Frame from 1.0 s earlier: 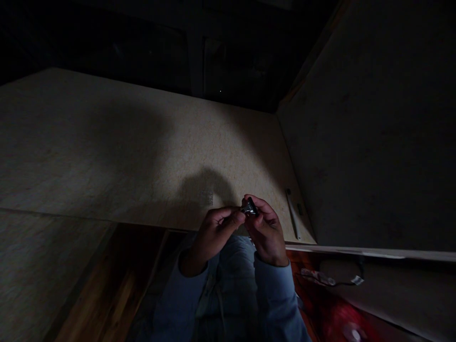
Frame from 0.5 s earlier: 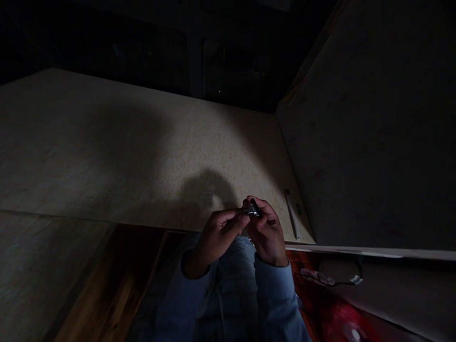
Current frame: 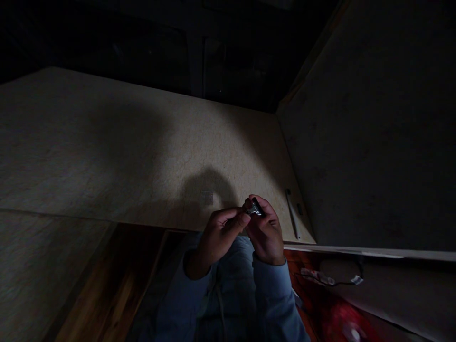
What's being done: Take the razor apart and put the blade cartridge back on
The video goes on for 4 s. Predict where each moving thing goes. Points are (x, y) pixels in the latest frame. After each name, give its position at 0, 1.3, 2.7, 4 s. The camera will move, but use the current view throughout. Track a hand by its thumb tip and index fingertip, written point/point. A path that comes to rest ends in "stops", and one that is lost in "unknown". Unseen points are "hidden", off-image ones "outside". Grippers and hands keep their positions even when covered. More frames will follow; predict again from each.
razor with silver and black handle: (246, 212) (248, 206) (261, 204) (280, 203)
left hand: (251, 214)/(245, 230) (251, 209)/(249, 223) (260, 212)/(252, 202) (207, 204)/(204, 186)
right hand: (264, 218)/(253, 199) (265, 209)/(252, 196) (259, 214)/(258, 211) (263, 213)/(258, 211)

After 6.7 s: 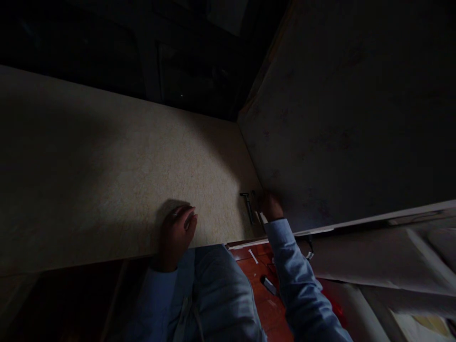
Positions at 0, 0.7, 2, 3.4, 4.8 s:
razor with silver and black handle: (248, 206) (248, 206) (248, 206) (248, 206) (226, 218)
left hand: (195, 215)/(197, 210) (195, 214)/(196, 211) (190, 218)/(196, 216) (189, 217)/(194, 215) (189, 223)/(193, 221)

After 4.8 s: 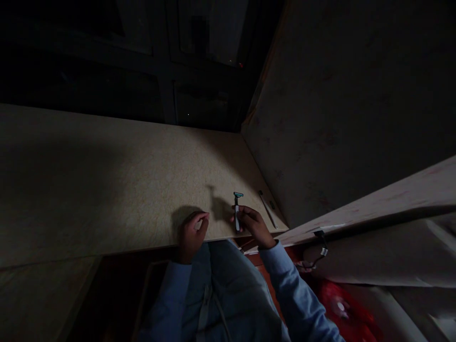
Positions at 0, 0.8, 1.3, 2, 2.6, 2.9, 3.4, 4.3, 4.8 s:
razor with silver and black handle: (237, 211) (201, 223) (203, 224) (205, 223) (184, 230) (164, 239) (165, 238) (172, 226) (173, 225)
white toothbrush with dark bristles: (267, 209) (267, 209) (267, 206) (250, 212) (187, 205) (169, 203) (158, 203) stops
left hand: (207, 218)/(210, 217) (201, 213)/(204, 220) (204, 216)/(206, 222) (209, 218)/(209, 221) (180, 216)/(187, 225) (158, 224)/(170, 233) (161, 224)/(172, 229) (169, 216)/(173, 219) (169, 215)/(173, 219)
right hand: (238, 212)/(231, 211) (228, 220)/(222, 216) (269, 214)/(265, 208) (255, 220)/(251, 220) (193, 212)/(191, 215) (172, 204)/(171, 207) (166, 206)/(163, 209) (268, 206)/(263, 202) (255, 203)/(249, 202)

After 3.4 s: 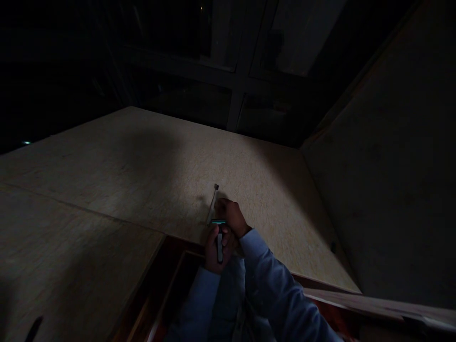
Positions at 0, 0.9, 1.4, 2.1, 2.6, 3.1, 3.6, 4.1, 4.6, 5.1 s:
razor with silver and black handle: (219, 240) (226, 231) (226, 231) (231, 226) (233, 231) (244, 239) (246, 239) (246, 238) (246, 234) (246, 234)
left hand: (218, 225)/(225, 233) (226, 221)/(227, 224) (226, 219)/(228, 224) (231, 221)/(234, 222) (233, 217)/(238, 226) (251, 226)/(251, 234) (252, 227)/(250, 236) (250, 226)/(249, 232) (252, 227)/(248, 229) (252, 228)/(248, 227)
right hand: (219, 207)/(215, 209) (330, 246)/(320, 238) (313, 236)/(303, 232) (250, 227)/(241, 222) (247, 221)/(242, 217) (257, 225)/(249, 217) (257, 226)/(249, 216) (257, 224)/(250, 216) (327, 245)/(324, 231) (336, 254)/(326, 244)

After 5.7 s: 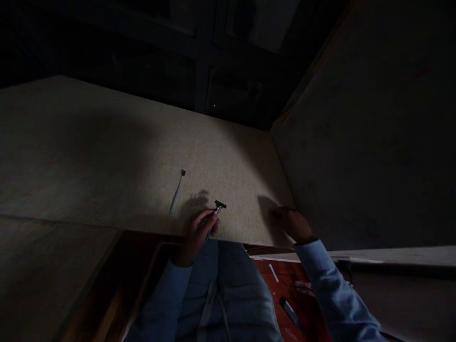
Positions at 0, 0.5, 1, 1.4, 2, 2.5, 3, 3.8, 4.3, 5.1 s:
razor with silver and black handle: (214, 216) (209, 225) stops
spare dark and teal blade cartridge: (274, 214) (201, 199) (196, 199) (197, 201) (198, 200) (198, 199) (198, 200) (200, 198) (198, 198) (195, 199)
left hand: (219, 215)/(219, 215) (210, 225)/(215, 227) (209, 223)/(215, 226) (209, 223)/(215, 225) (209, 222)/(215, 224) (207, 222)/(215, 224) (208, 221)/(215, 225) (209, 221)/(214, 224) (209, 220)/(215, 223) (213, 218)/(216, 220)
right hand: (276, 215)/(273, 216) (207, 198)/(200, 198) (202, 199)/(193, 201) (201, 202)/(193, 202) (199, 206)/(194, 199) (198, 208)/(194, 197) (198, 208)/(195, 200) (200, 208)/(196, 207) (199, 208)/(195, 202) (198, 214)/(194, 193)

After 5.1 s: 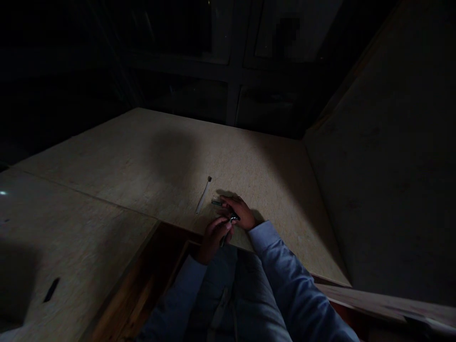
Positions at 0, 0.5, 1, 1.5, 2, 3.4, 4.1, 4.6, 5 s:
razor with silver and black handle: (228, 228) (228, 226) (228, 226) (229, 220) hidden (224, 201) stops
spare dark and teal blade cartridge: (217, 202) (211, 200) (209, 198) (209, 198) (209, 198) (209, 198) (209, 198) (209, 198) hidden
left hand: (231, 222)/(234, 225) (229, 220)/(232, 222) (228, 219)/(231, 221) (229, 208)/(229, 210) unknown
right hand: (219, 217)/(218, 197) (218, 212)/(213, 203) (218, 212)/(211, 202) (241, 195)/(235, 193) (249, 197)/(244, 197) (286, 230)/(282, 230) (287, 231)/(284, 231) stops

